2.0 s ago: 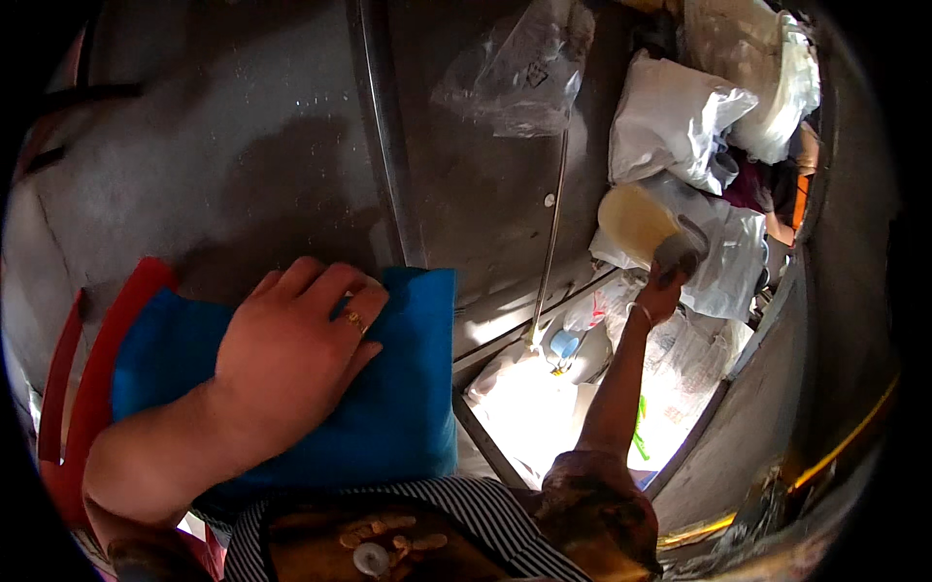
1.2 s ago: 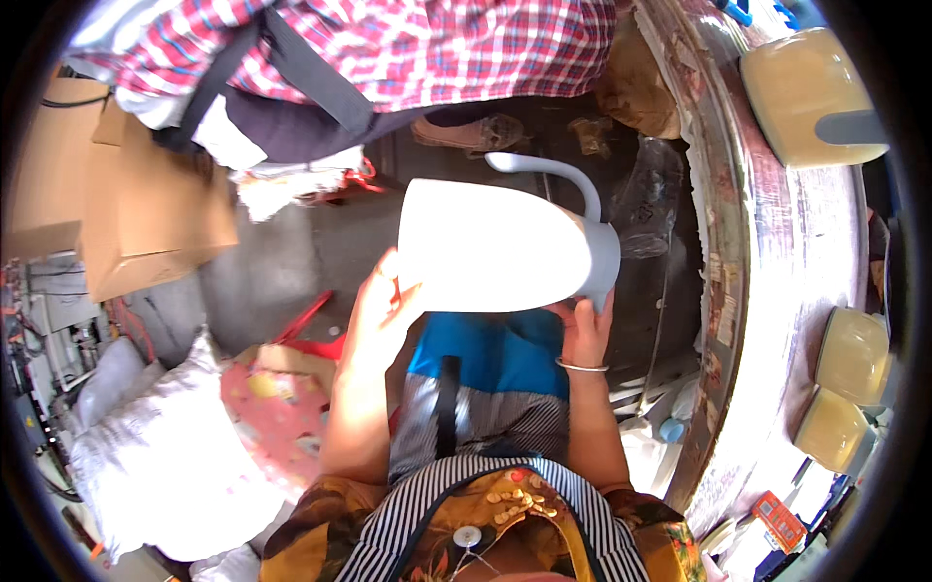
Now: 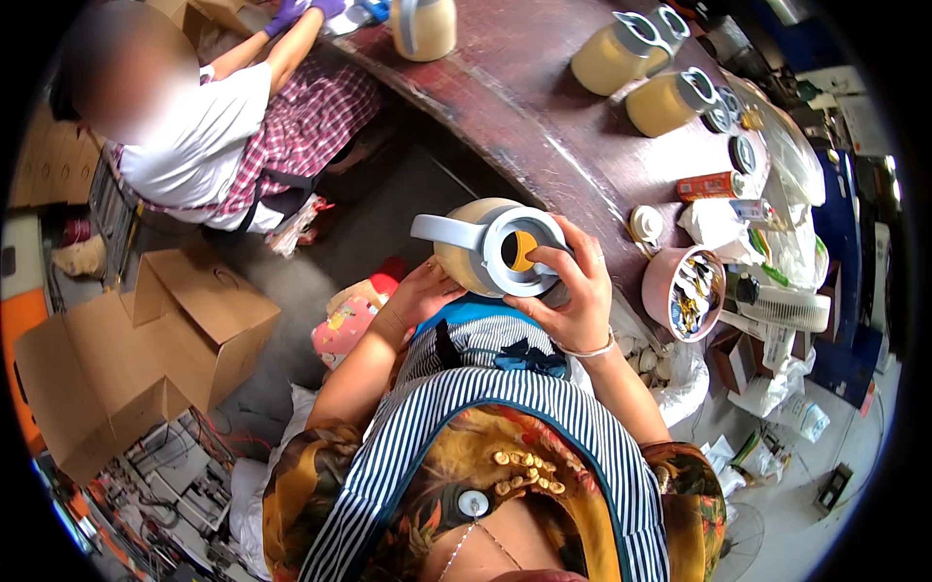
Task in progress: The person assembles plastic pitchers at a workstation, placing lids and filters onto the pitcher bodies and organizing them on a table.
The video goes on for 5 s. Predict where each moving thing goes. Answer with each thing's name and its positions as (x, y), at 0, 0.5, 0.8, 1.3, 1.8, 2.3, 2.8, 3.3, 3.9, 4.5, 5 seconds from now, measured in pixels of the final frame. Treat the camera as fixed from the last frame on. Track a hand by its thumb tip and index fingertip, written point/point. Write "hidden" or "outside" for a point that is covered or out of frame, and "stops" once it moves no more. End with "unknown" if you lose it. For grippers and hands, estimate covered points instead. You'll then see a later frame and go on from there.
cream pitcher with gray handle: (492, 250) (576, 238) (561, 232) (585, 205) (600, 186) (818, 199) (755, 226) (763, 204) (768, 195) stops
cream pitcher with gray handle: (663, 35) (663, 35) (663, 35) (663, 35) (663, 35) (663, 35) (663, 35) (656, 36) (647, 54) (627, 90) (624, 91)
cream pitcher with gray handle: (668, 102) (668, 102) (668, 102) (668, 102) (668, 102) (668, 102) (668, 102) (668, 102) (667, 116) (658, 160) (654, 158)
red stool with pink cushion: (352, 320) (371, 332) (369, 333) (363, 320) (392, 300) hidden hidden hidden hidden hidden hidden
left hand: (434, 268)/(452, 254) (404, 351)/(409, 343) (409, 353)/(415, 345) (400, 351)/(408, 340) (414, 340)/(412, 332) (447, 252)/(438, 250) (541, 21)/(535, 19) outside/(628, 21) (629, 29)/(633, 44) (606, 70)/(608, 66) (626, 107)/(622, 80)
right hand: (513, 295)/(536, 256) (584, 269)/(603, 238) (575, 249)/(592, 216) (626, 192)/(640, 189) (668, 169)/(665, 170) (839, 245)/(840, 248) (775, 229)/(777, 240) (785, 201)/(799, 202) (700, 131)/(704, 124) (696, 190)/(697, 173) (607, 252)/(615, 228)

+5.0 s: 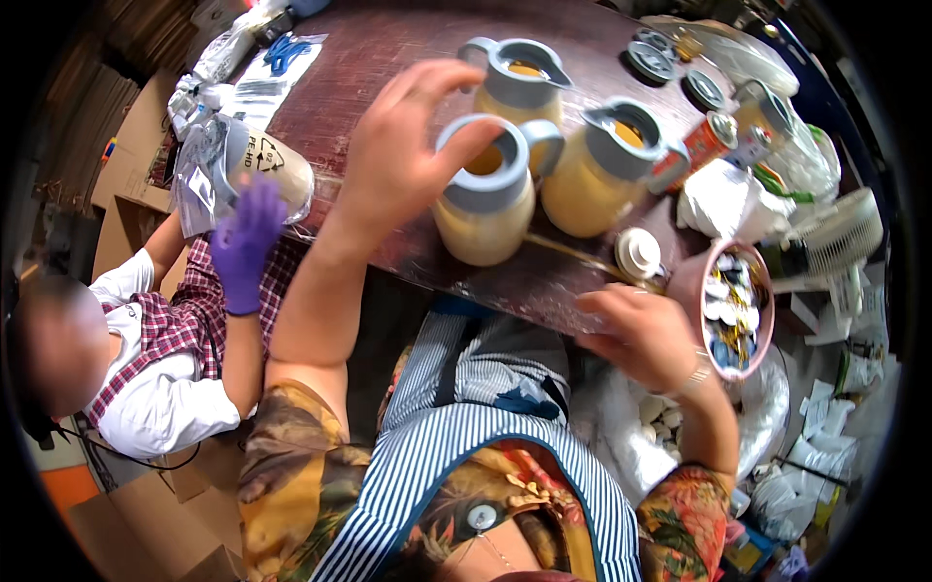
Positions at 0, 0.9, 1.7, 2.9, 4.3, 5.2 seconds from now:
cream pitcher with gray handle: (484, 192) (516, 253) (512, 248) (514, 252) (520, 256) (520, 256)
round tag with gold string: hidden hidden (756, 294) (800, 286) (804, 366) (763, 333)
left hand: (500, 127)/(479, 89) (465, 283)/(481, 283) (473, 304)/(485, 306) (475, 311)/(490, 309) (758, 295)/(749, 313) (752, 313)/(744, 328)
right hand: (590, 350)/(587, 313) (757, 261)/(761, 259) (782, 299)/(781, 299) (800, 296)/(792, 286) (804, 380)/(798, 375) (764, 334)/(774, 327)

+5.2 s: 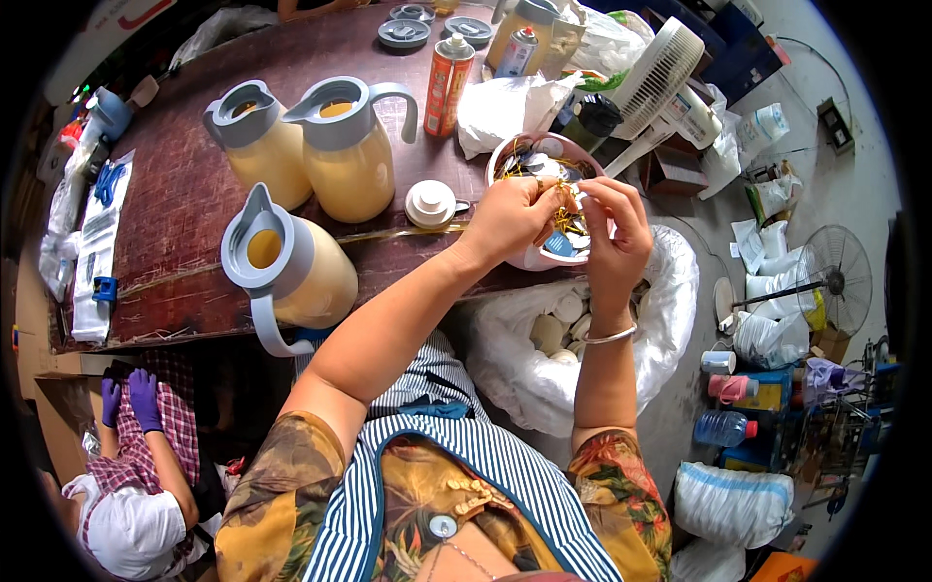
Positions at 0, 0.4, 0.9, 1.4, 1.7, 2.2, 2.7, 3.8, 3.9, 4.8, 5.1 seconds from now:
cream pitcher with gray handle: (291, 266) (291, 266) (291, 266) (291, 266) (291, 266) (291, 266) (281, 253) (288, 308) (285, 310) (279, 346) (253, 309)
cream lid with gray lever: hidden hidden hidden hidden hidden hidden hidden (357, 243) (356, 249) (369, 295) (388, 242)
round tag with gold string: (585, 201) (570, 209) (601, 212) (541, 252) (498, 280) (351, 300) hidden hidden hidden hidden (256, 313)
left hand: (561, 190)/(565, 209) (550, 198)/(538, 195) (561, 214)/(563, 202) (509, 177)/(531, 193) (428, 293)/(445, 293) (229, 329)/(236, 326) (257, 319)/(262, 309) (273, 332)/(246, 323) (271, 335)/(245, 326) (270, 365)/(246, 336) (297, 342)/(281, 321)
right hand: (584, 200)/(591, 186) (568, 195)/(572, 189) (584, 184)/(589, 182) (576, 178)/(583, 166) (493, 297)/(498, 266) (348, 307)/(355, 280) (264, 309)/(261, 254) (293, 333)/(307, 212) (292, 341)/(296, 219) (335, 403)/(264, 328) (283, 291)/(281, 216)

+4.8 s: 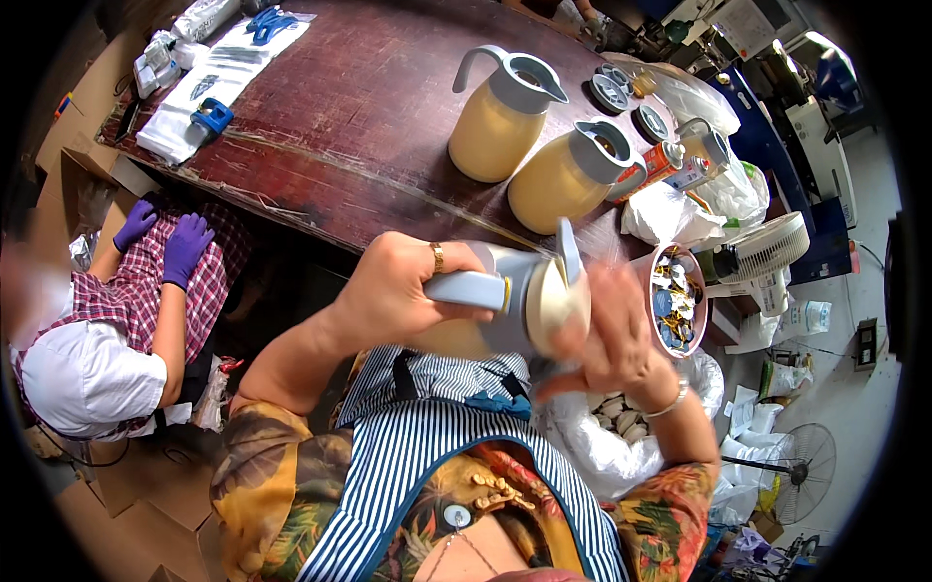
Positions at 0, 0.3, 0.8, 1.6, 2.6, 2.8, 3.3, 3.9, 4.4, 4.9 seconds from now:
cream pitcher with gray handle: (478, 303) (467, 255) (493, 305) (300, 79) stops
cream pitcher with gray handle: (501, 116) (501, 116) (501, 116) (501, 116) (515, 207) (516, 207) (523, 205) (523, 205) (514, 214) (513, 236)
cream lid with gray lever: (558, 303) (570, 266) (499, 342) (283, 24) stops
round tag with gold string: hidden hidden hidden hidden (558, 266) (557, 265) (552, 256) (550, 237) hidden hidden
left hand: (500, 320)/(496, 283) (541, 315)/(542, 292) (507, 324)/(494, 291) (409, 62)/(393, 30) (504, 256)/(505, 259) (505, 257)/(507, 254) (480, 240)/(482, 234) (523, 242)/(536, 202) (477, 183)/(485, 165) (474, 245)/(464, 207)
right hand: (532, 380)/(566, 296) (574, 273)/(589, 214) (521, 354)/(538, 290) (666, 309)/(668, 296) (542, 270)/(549, 258) (540, 270)/(547, 257) (552, 261)/(548, 245) (547, 250)/(560, 239) (502, 223)/(525, 215) (594, 374)/(598, 383)

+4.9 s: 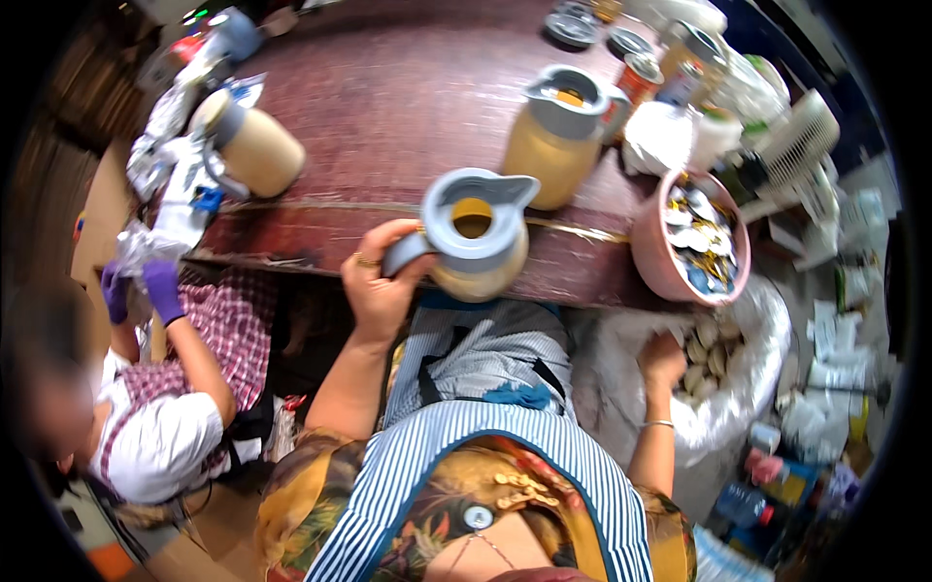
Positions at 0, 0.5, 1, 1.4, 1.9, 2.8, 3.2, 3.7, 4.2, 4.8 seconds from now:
cream pitcher with gray handle: (475, 233) (474, 241) (445, 269) (442, 261) (452, 231) (337, 164) (324, 153) stops
cream pitcher with gray handle: (558, 138) (558, 138) (558, 138) (558, 138) (558, 138) (548, 156) (546, 222) (562, 251) (520, 211) (520, 210)
cream lid with gray lever: hidden hidden (512, 283) (560, 228) (545, 235) (297, 120) (283, 107) stops
round tag with gold string: hidden hidden (440, 266) (471, 267) (471, 233) hidden hidden hidden hidden hidden
round tag with gold string: hidden hidden hidden hidden hidden hidden hidden (729, 207) (725, 230) (785, 232)
left hand: (437, 255)/(410, 223) (443, 260)/(419, 229) (475, 318)/(456, 282) (517, 308)/(501, 274) (506, 280)/(511, 243) (305, 181)/(272, 181) (502, 217)/(475, 178) (536, 315)/(538, 302) (525, 275)/(523, 261) (524, 280)/(525, 263)
right hand: (645, 336)/(652, 345) (668, 354)/(683, 341) (519, 354)/(521, 235) (540, 249)/(561, 181) (522, 245)/(534, 167) (564, 162)/(579, 133) (696, 193)/(682, 177) (738, 217)/(745, 220) (746, 229)/(750, 232) (792, 228)/(785, 227)

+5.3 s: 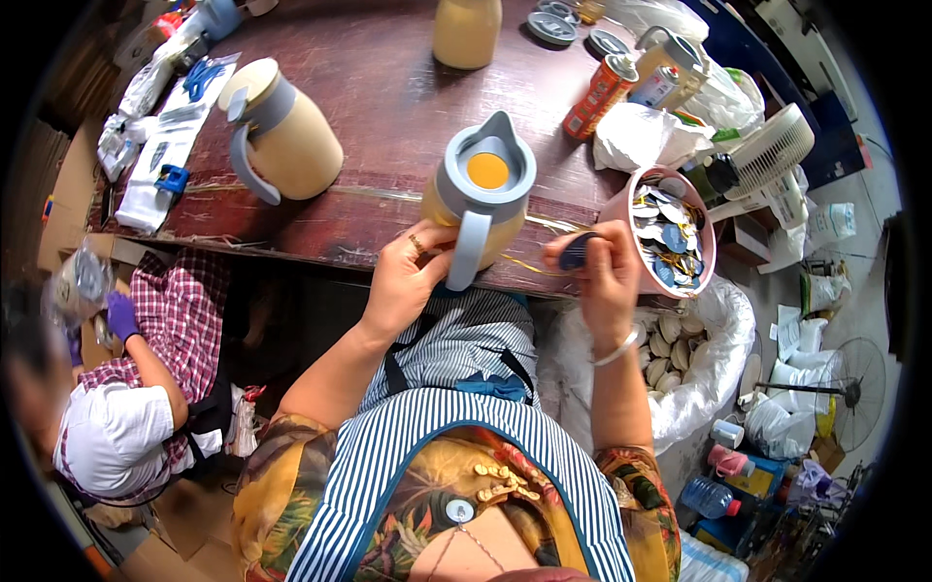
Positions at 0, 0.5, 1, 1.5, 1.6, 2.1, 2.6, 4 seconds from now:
cream pitcher with gray handle: (479, 192) (463, 192) (465, 198) (455, 224) (439, 232) (441, 259) (467, 281) (417, 234)
cream lid with gray lever: hidden hidden hidden hidden hidden hidden (612, 307) (518, 225)
round tag with gold string: (578, 250) (507, 236) hidden hidden hidden hidden hidden hidden
left hand: (458, 255)/(464, 238) (384, 224)/(392, 228) (433, 236)/(454, 228) (412, 246)/(386, 216) (393, 247)/(370, 216) (408, 266)/(388, 232) (477, 323)/(475, 287) (478, 268)/(472, 224)
right hand: (605, 240)/(593, 240) (544, 235)/(534, 235) (457, 262)/(476, 200) (474, 331)/(502, 311) (536, 349)/(549, 345) (618, 346)/(644, 332) (640, 356)/(635, 267) (509, 256)/(516, 170)

